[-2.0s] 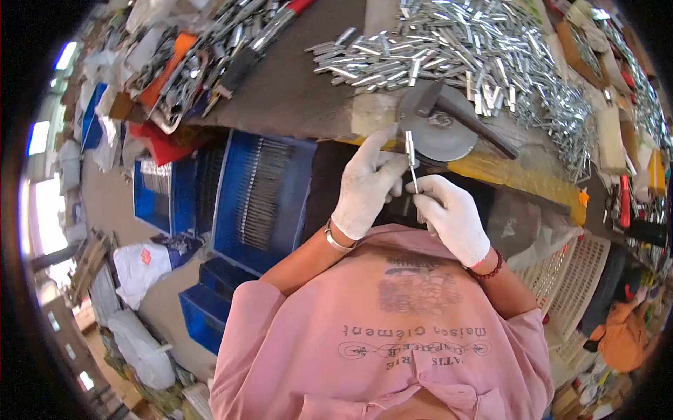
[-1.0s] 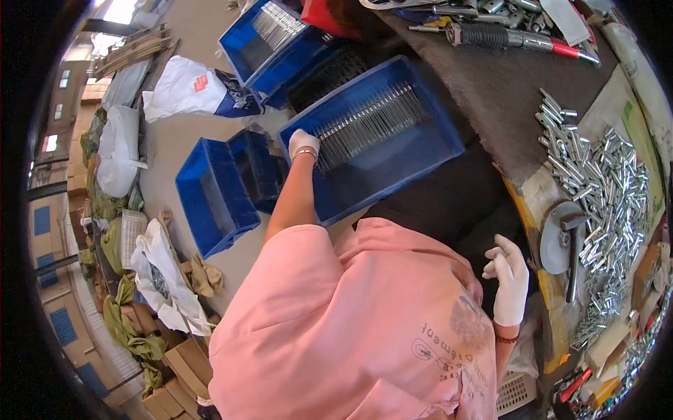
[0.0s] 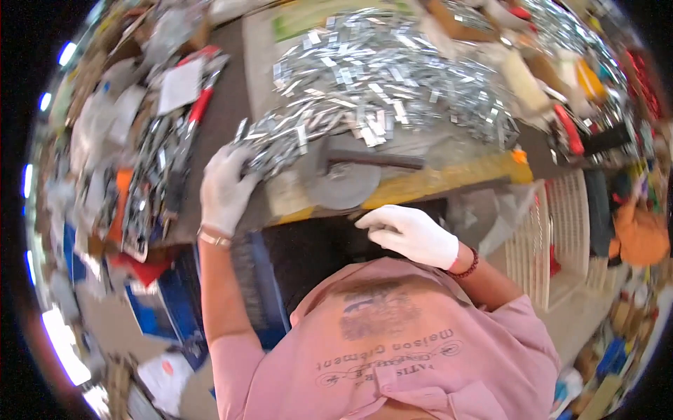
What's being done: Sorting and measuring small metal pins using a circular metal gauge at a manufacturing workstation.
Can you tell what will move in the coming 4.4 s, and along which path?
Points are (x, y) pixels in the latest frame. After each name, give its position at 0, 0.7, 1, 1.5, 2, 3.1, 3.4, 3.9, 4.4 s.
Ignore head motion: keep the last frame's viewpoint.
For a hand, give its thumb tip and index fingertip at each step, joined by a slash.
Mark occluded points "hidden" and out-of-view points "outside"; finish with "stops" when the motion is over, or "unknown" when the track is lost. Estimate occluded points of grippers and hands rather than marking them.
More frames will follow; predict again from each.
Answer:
dark hammer: (363, 159) (363, 159) (363, 159) (363, 159) (363, 159) (363, 159) (363, 159) (363, 159) (377, 177)
silver metal sleeve: hidden (289, 194) (323, 192) (333, 189) (332, 192) (334, 186) (336, 195) (337, 194) (337, 185)
thin metal pin: hidden hidden (363, 183) (351, 185) (363, 185) (344, 184) (350, 186) (361, 189) (358, 181)
left hand: (255, 172)/(251, 158) (291, 198)/(291, 185) (328, 198)/(328, 191) (327, 196)/(326, 190) (329, 198)/(327, 191) (330, 192)/(330, 187) (328, 200)/(331, 195) (332, 200)/(335, 194) (329, 193)/(332, 185)
right hand: (374, 236)/(363, 224) (455, 121)/(455, 121) (387, 183)/(375, 181) (364, 185)/(366, 185) (391, 169)/(388, 162) (350, 182)/(351, 181) (352, 196)/(356, 195) (380, 169)/(370, 154) (398, 191)/(380, 173)

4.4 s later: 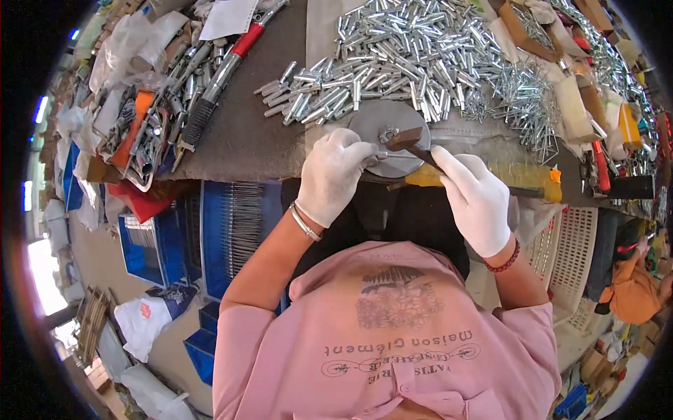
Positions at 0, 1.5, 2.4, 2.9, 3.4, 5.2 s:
dark hammer: (426, 155) (427, 140) stops
silver metal sleeve: (376, 155) (320, 172) hidden hidden hidden hidden
thin metal pin: (400, 156) (344, 217) hidden hidden hidden hidden
left hand: (365, 162)/(372, 155) (332, 193)/(311, 163) (227, 278)/(226, 278) (242, 288)/(236, 285) (231, 286)/(229, 286) (231, 275)/(232, 276)
right hand: (443, 175)/(432, 153) (378, 226)/(361, 191) (388, 220)/(376, 209) (386, 216)/(378, 208) (392, 213)/(382, 204) (400, 212)/(391, 204)

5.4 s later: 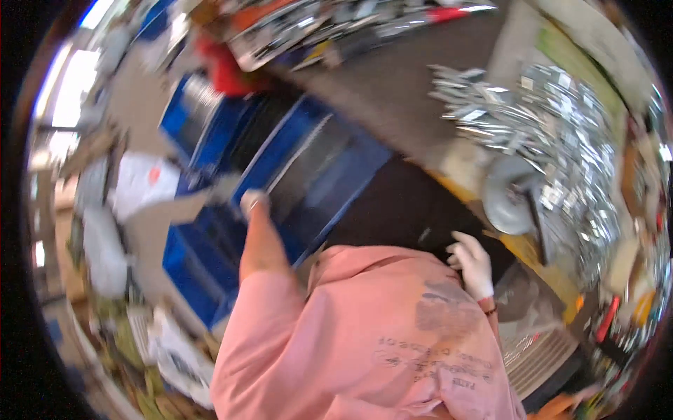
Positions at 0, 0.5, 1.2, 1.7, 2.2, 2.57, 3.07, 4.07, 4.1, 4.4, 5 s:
silver metal sleeve: hidden hidden (453, 68) (445, 57) (490, 189) (488, 197) (492, 187) (484, 196) (484, 197) stops
left hand: (260, 195)/(259, 198) (243, 167)/(241, 169) (441, 77)/(433, 66) (443, 57)/(444, 51) (486, 190)/(494, 189) (490, 204)/(492, 198) (489, 194)/(495, 186) (476, 198)/(486, 194) (476, 199)/(485, 194) (481, 201)/(489, 197) (481, 204)/(489, 200)
right hand: (457, 247)/(453, 234) (452, 246)/(449, 232) (478, 259)/(477, 242) (516, 272)/(519, 264) (584, 256)/(582, 256) (570, 258)/(571, 258) (519, 225)/(519, 227) (502, 219)/(507, 213) (502, 222)/(508, 213) (565, 237)/(567, 231) (563, 231)/(565, 231)

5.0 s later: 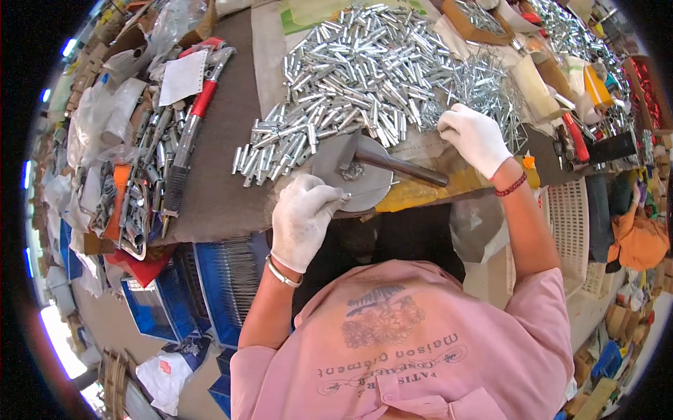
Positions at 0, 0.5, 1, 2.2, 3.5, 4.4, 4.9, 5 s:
silver metal sleeve: (342, 197) (347, 191) (346, 191) (342, 196) (280, 225) hidden hidden hidden
thin metal pin: hidden (361, 188) hidden (366, 197) (310, 257) hidden hidden hidden
left hand: (339, 205)/(338, 198) (341, 200)/(339, 196) (342, 202)/(341, 197) (338, 203)/(336, 196) (286, 246)/(269, 228) (243, 317)/(243, 319) (230, 314)/(232, 316) (203, 300)/(202, 299)
right hand: (446, 132)/(446, 130) (369, 185)/(368, 184) (365, 195)/(365, 194) (391, 186)/(387, 164) (358, 248)/(340, 225) (372, 239)/(362, 227) (371, 248)/(360, 238) (371, 247)/(360, 237)

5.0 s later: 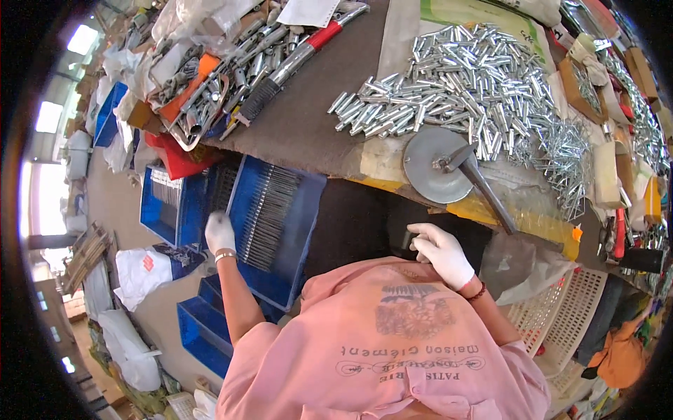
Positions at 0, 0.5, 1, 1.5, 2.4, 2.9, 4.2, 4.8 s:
silver metal sleeve: hidden hidden (394, 161) (422, 177) stops
thin metal pin: hidden hidden hidden hidden (436, 184) (448, 190) (455, 191) hidden
left hand: (223, 215)/(222, 214) (370, 123)/(364, 105) (390, 167)/(396, 157) (419, 181)/(417, 175) (414, 182)/(416, 177) (412, 186)/(416, 182) (415, 191)/(419, 183) (419, 188)/(421, 182)
right hand: (416, 243)/(409, 230) (443, 250)/(436, 234) (553, 191)/(553, 188) (534, 177)/(535, 177) (449, 188)/(448, 188) (504, 183)/(503, 178) (514, 166)/(517, 165) (440, 178)/(428, 156)

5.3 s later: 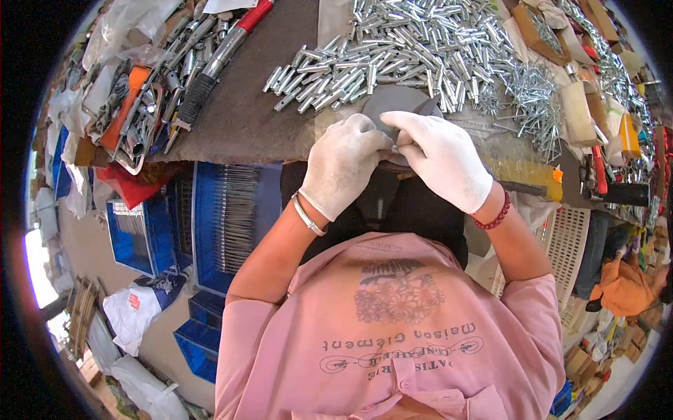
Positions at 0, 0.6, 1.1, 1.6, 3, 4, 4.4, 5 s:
dark hammer: (430, 110) (448, 134) (433, 157) (448, 134) (441, 131) stops
silver metal sleeve: (390, 149) (391, 148) (384, 143) (388, 147) (385, 149) (224, 271) hidden hidden
thin metal pin: hidden (420, 150) (419, 148) (419, 147) (403, 179) (239, 272) (248, 268) hidden
blue plastic bin with a row of pins: (237, 220) (237, 220) (237, 220) (237, 220) (237, 220) (237, 242) (236, 243) (242, 234)
left hand: (382, 155)/(384, 149) (384, 154)/(383, 148) (380, 153)/(382, 146) (380, 152)/(380, 146) (226, 197)/(213, 175) (241, 287)/(231, 287) (246, 285)/(238, 286) (236, 293)/(218, 298)
right hand: (407, 142)/(388, 118) (452, 147)/(448, 115) (445, 179)/(436, 154) (453, 154)/(450, 122) (414, 204)/(410, 195) (250, 276)/(251, 273) (251, 271)/(253, 264) (249, 251)/(247, 244)

